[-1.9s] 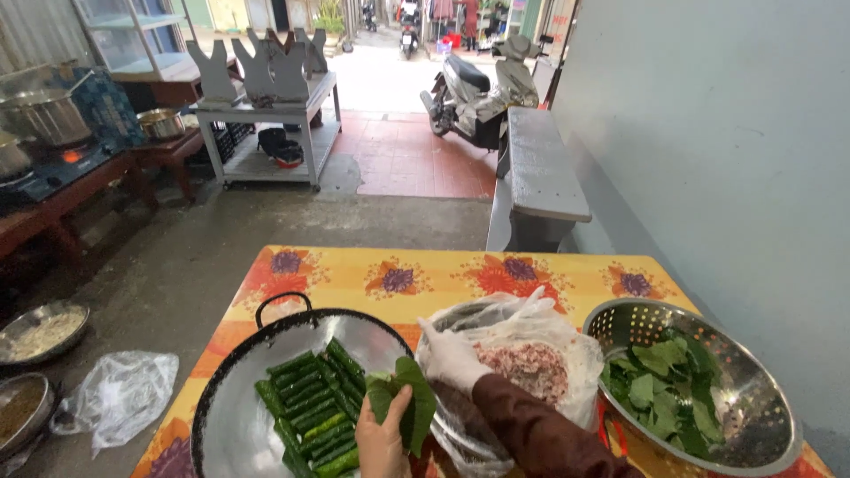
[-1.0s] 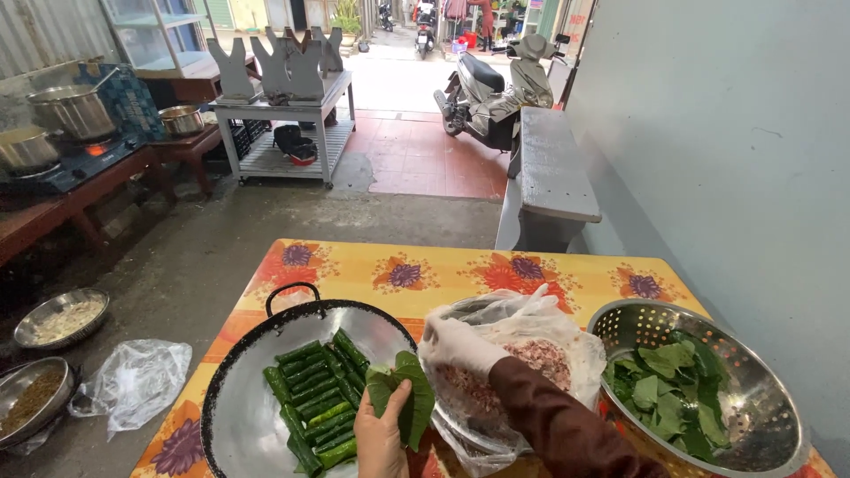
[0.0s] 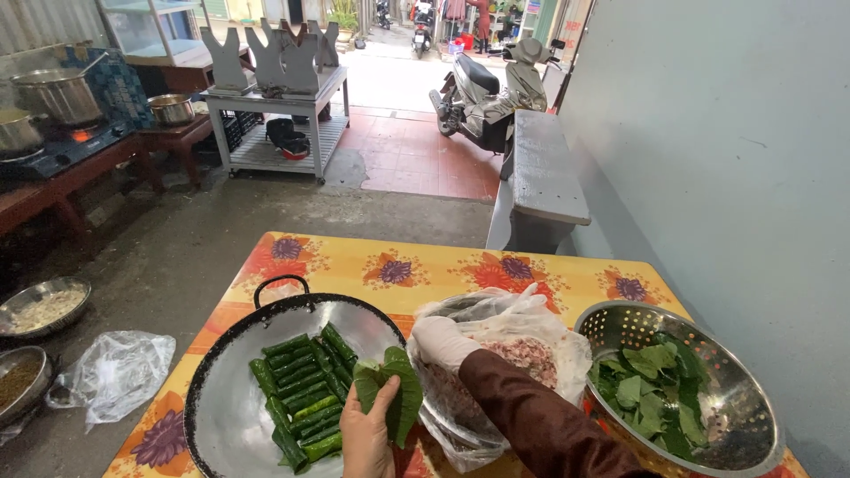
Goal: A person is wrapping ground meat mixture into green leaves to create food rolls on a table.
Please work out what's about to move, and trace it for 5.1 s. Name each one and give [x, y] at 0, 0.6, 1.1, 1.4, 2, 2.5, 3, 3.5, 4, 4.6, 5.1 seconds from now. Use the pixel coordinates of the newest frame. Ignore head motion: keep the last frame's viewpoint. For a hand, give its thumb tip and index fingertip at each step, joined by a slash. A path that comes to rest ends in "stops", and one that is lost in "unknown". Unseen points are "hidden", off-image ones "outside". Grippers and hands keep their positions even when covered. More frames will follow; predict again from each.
green leaf: [394, 389] [396, 388] [404, 397] [452, 396] [448, 422] [440, 428] [438, 429] [438, 433] [436, 421] [444, 439] [452, 435]
small portion of ground meat: hidden hidden [429, 334] [430, 355] [439, 414] [433, 420] [433, 424] [426, 418] [434, 386] [440, 393] [444, 398]
left hand: [396, 375]/[380, 364] [399, 376]/[384, 365] [404, 381]/[394, 373] [421, 370]/[442, 362] [413, 390]/[433, 381] [421, 402]/[426, 396] [416, 406]/[429, 402] [413, 409]/[425, 403] [412, 412]/[418, 398] [425, 406]/[435, 399] [433, 425]/[437, 403]
right hand: [422, 352]/[428, 335] [424, 353]/[428, 351] [428, 338]/[435, 346] [435, 352]/[436, 349] [438, 416]/[431, 405] [430, 415]/[431, 411] [422, 408]/[425, 403] [422, 428]/[423, 411] [434, 390]/[432, 380] [429, 423]/[423, 406] [440, 409]/[435, 398]

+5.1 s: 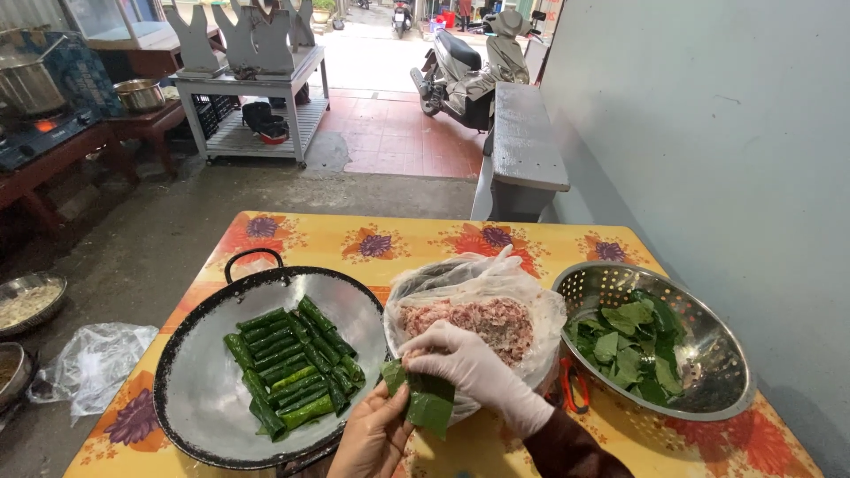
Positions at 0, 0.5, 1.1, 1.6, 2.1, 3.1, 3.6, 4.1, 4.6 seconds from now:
green leaf: [425, 397] [422, 406] [422, 399] [433, 417] [417, 405] [402, 389] [402, 386] [411, 382] [420, 402]
small portion of ground meat: [412, 358] [413, 370] [410, 377] [416, 386] [410, 381] [398, 371] [395, 372] [407, 368] [413, 371]
left hand: [405, 388]/[410, 368] [407, 374]/[418, 363] [393, 374]/[415, 370] [408, 383]/[427, 376] [403, 377]/[416, 375] [416, 370]/[408, 365] [412, 363]/[402, 371] [388, 353]/[402, 363] [412, 365]/[424, 368]
right hand: [407, 369]/[403, 359] [407, 392]/[396, 350] [422, 391]/[416, 361] [415, 400]/[408, 371] [418, 384]/[406, 367] [422, 370]/[410, 352] [427, 352]/[424, 333] [459, 338]/[450, 318] [414, 387]/[406, 360]

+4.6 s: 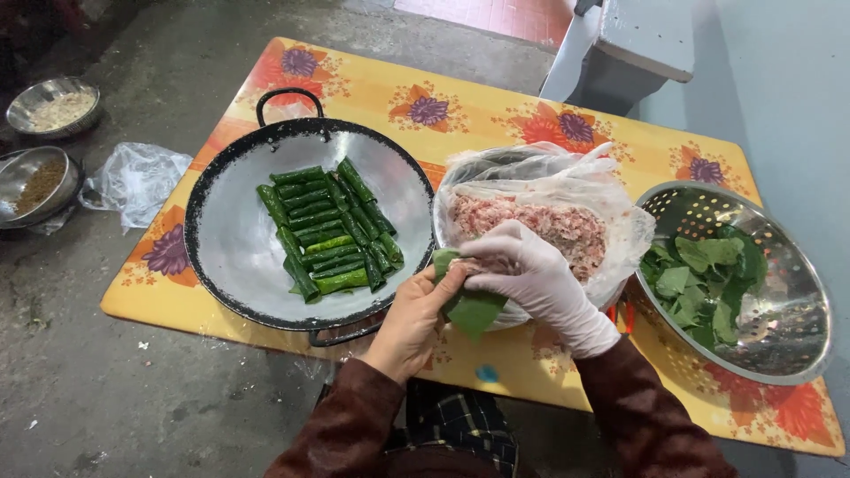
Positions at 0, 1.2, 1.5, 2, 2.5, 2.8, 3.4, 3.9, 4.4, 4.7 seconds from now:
green leaf: [469, 300] [470, 285] [468, 289] [461, 266] [458, 278] [467, 288] [470, 284] [473, 295] [472, 299] [469, 303]
left hand: [469, 260]/[479, 264] [459, 274]/[467, 256] [469, 279]/[467, 248] [457, 269]/[463, 256] [475, 300]/[462, 257] [481, 308]/[458, 250] stops
right hand: [463, 281]/[460, 251] [481, 274]/[489, 233] [486, 276]/[486, 262] [476, 262]/[479, 253] [519, 244]/[516, 233] [530, 230]/[533, 217] [554, 235]/[542, 222] [482, 280]/[478, 271] [491, 277]/[472, 267] [483, 288]/[466, 270]

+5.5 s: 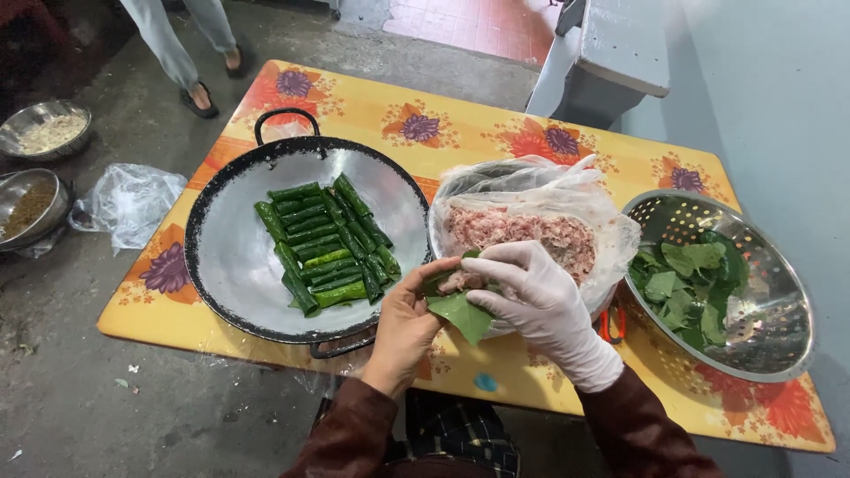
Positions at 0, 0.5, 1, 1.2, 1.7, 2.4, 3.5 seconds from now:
green leaf: [460, 301] [460, 288] [466, 279] [470, 294] [439, 277] [382, 257] [462, 228]
left hand: [476, 305]/[457, 258] [468, 295]/[459, 260] [467, 295]/[460, 251] [469, 300]/[467, 255] [443, 280]/[441, 258] [383, 267]/[381, 264] [458, 234]/[456, 239]
right hand: [469, 292]/[468, 263] [484, 286]/[476, 276] [497, 273]/[496, 228] [467, 292]/[472, 257] [467, 276]/[468, 251] [435, 356]/[434, 354] [466, 248]/[468, 229]

